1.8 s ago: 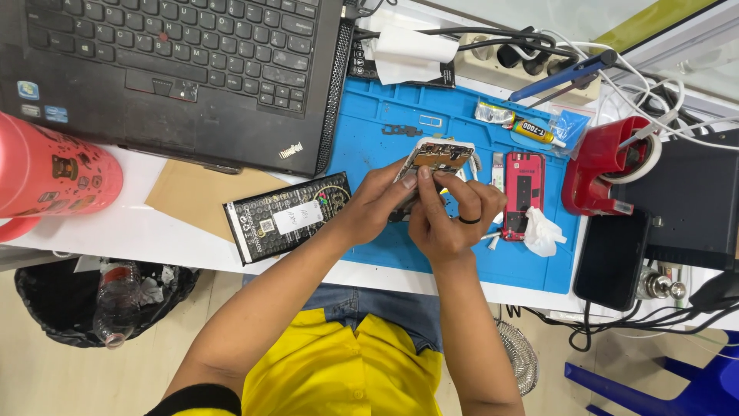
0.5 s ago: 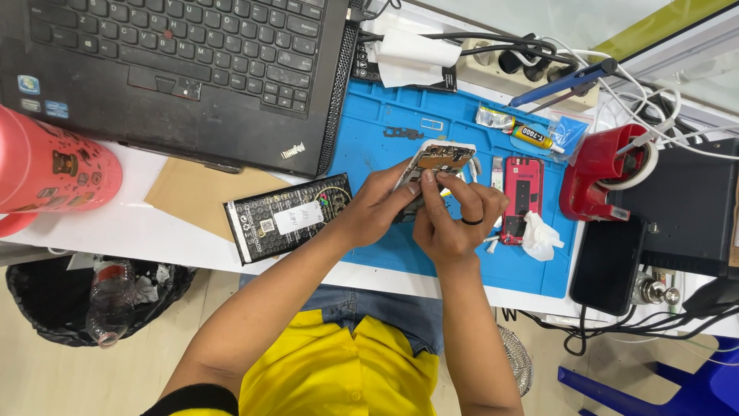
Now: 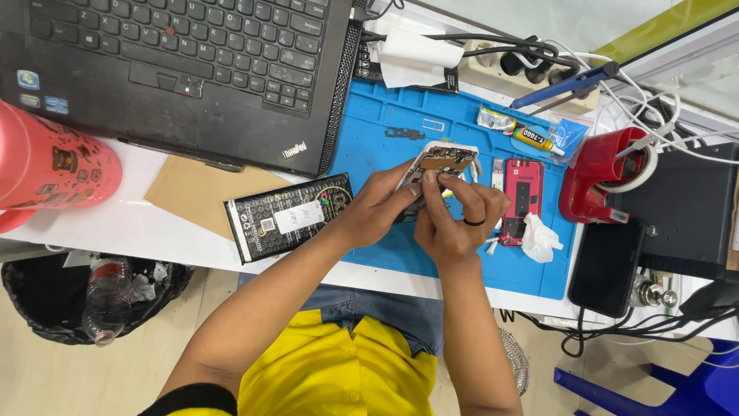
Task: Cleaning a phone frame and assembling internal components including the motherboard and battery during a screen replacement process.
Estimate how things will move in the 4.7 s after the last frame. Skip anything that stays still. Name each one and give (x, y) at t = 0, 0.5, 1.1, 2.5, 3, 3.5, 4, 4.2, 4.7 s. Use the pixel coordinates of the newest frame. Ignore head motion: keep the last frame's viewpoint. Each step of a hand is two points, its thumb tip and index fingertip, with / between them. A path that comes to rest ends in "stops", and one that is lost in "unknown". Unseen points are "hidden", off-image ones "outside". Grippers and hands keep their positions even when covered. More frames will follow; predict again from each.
opened white phone frame with motherboard: (432, 177) (435, 180) (436, 186) stops
left hand: (423, 177)/(454, 156) (424, 187)/(453, 170) (426, 189)/(453, 166) (426, 197)/(452, 181) (425, 195)/(454, 173) (426, 193)/(455, 169) (424, 192)/(456, 171) stops
right hand: (454, 193)/(422, 168) (456, 189)/(422, 175) (454, 185)/(446, 171) (437, 189)/(444, 166) (427, 190)/(438, 157) (432, 187)/(438, 168) (426, 189)/(430, 170) stops

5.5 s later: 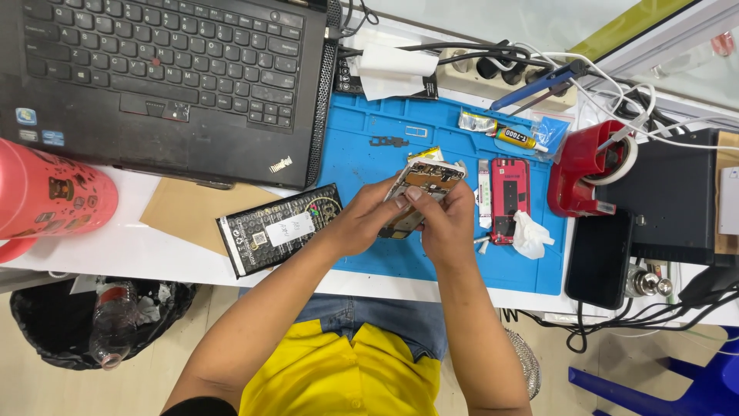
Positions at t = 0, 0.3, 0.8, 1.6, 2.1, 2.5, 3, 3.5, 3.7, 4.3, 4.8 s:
opened white phone frame with motherboard: (419, 194) (417, 195) (419, 194) (388, 172) (368, 150) (395, 126) (411, 129) (407, 131) (408, 131) (413, 126) (420, 128)
white phone battery with yellow edges: (426, 155) (426, 155) (426, 155) (426, 155) (448, 174) (453, 168) (509, 120) (493, 118) (479, 120) (458, 122) (438, 127)
left hand: (405, 197)/(432, 175) (408, 200)/(432, 175) (407, 196)/(433, 175) (385, 166)/(406, 154) (364, 147)/(377, 123) (390, 116)/(406, 97) (412, 116)/(425, 107) (405, 118)/(401, 111) (411, 116)/(398, 111) (398, 102)/(411, 102) (406, 122)/(418, 112)
right hand: (410, 184)/(410, 179) (413, 185)/(411, 186) (410, 189)/(410, 184) (461, 187)/(473, 166) (434, 188)/(453, 171) (439, 180)/(448, 140) (484, 143)/(482, 117) (481, 141)/(483, 111) (467, 146)/(475, 118) (449, 149)/(465, 127) (432, 148)/(443, 147)

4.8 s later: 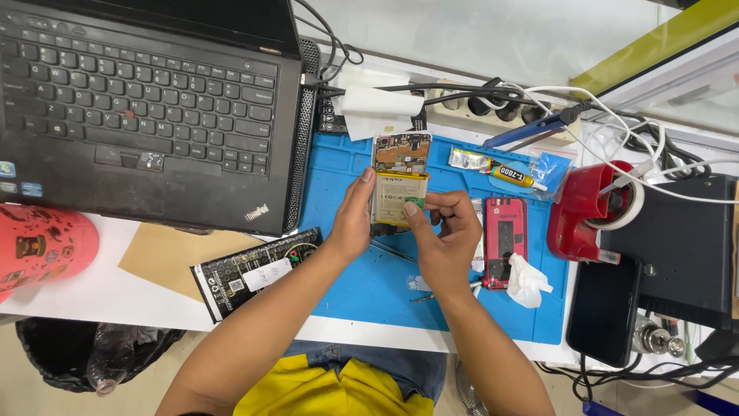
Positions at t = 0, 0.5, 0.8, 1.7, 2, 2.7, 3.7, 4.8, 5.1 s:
opened white phone frame with motherboard: (398, 178) (395, 181) (395, 183) (429, 208) (435, 213) (434, 213) (436, 214) stops
white phone battery with yellow edges: (400, 199) (393, 200) (394, 200) (420, 216) (429, 219) hidden hidden hidden hidden
left hand: (381, 176)/(398, 159) (377, 179)/(400, 165) (402, 186)/(417, 171) (420, 216)/(447, 198) (421, 222)/(450, 205) (418, 225)/(447, 208) (423, 229)/(448, 225) stops
right hand: (407, 203)/(420, 202) (400, 202)/(415, 193) (398, 202)/(423, 198) (415, 214)/(449, 167) (417, 217)/(439, 202) (419, 216)/(440, 208) (420, 219)/(428, 214) (417, 228)/(436, 219) (417, 224)/(435, 219)

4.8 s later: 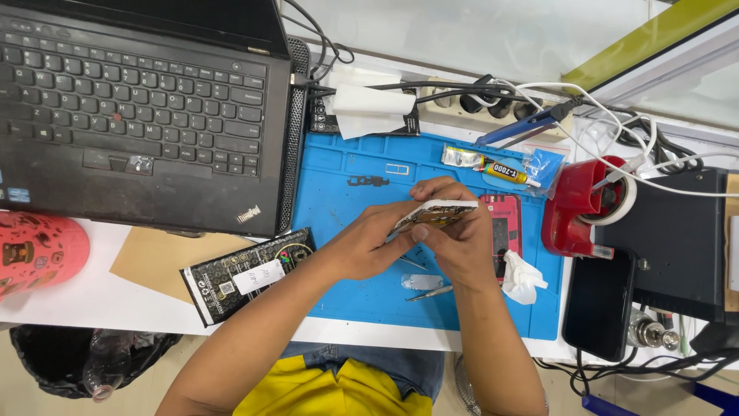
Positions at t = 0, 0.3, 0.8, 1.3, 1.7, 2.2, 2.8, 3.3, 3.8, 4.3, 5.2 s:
opened white phone frame with motherboard: (432, 216) (432, 216) (433, 217) (441, 212) (439, 211) (439, 217) (441, 223) (448, 229) (445, 226) (451, 240) (448, 231)
left hand: (415, 224)/(438, 222) (417, 225)/(439, 223) (412, 227)/(438, 223) (421, 222)/(432, 227) (420, 218)/(435, 225) (421, 222)/(432, 229) (421, 228)/(431, 229) (418, 238)/(436, 226) (418, 235)/(438, 223) (418, 242)/(437, 233) (414, 239)/(430, 231)
right hand: (411, 227)/(430, 216) (412, 222)/(429, 217) (411, 225)/(426, 216) (419, 212)/(430, 210) (417, 215)/(428, 203) (421, 221)/(428, 213) (417, 228)/(429, 222) (419, 237)/(433, 229) (418, 232)/(431, 224) (415, 248)/(433, 240) (416, 238)/(427, 227)

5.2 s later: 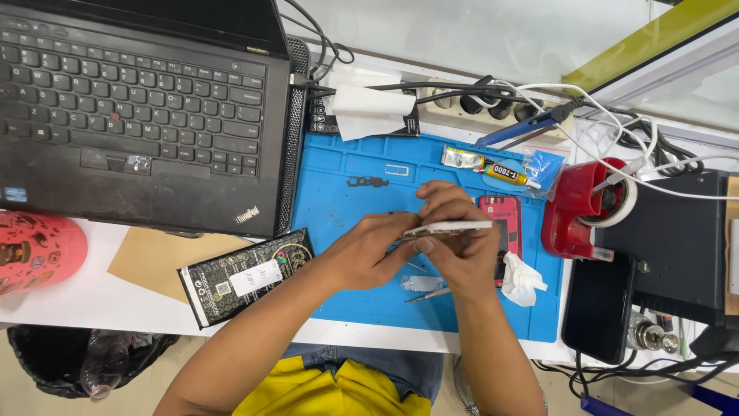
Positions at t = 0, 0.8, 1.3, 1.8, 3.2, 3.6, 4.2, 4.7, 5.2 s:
opened white phone frame with motherboard: (447, 231) (439, 217) (384, 177) (409, 183) (354, 242) (351, 241) (382, 221) stops
white phone battery with yellow edges: hidden (432, 223) (385, 193) hidden (367, 246) (364, 252) hidden hidden hidden
left hand: (412, 240)/(429, 231) (418, 227)/(431, 230) (377, 183)/(397, 160) (399, 202)/(387, 156) (333, 238)/(368, 225) (327, 245)/(348, 234) (389, 231)/(389, 224) (393, 230)/(393, 221) (395, 231)/(393, 222)
right hand: (414, 239)/(425, 227) (421, 219)/(428, 215) (403, 205)/(403, 195) (419, 207)/(419, 204) (369, 273)/(380, 268) (365, 274)/(377, 262) (414, 246)/(405, 246) (414, 241)/(405, 245) (413, 240)/(406, 244)

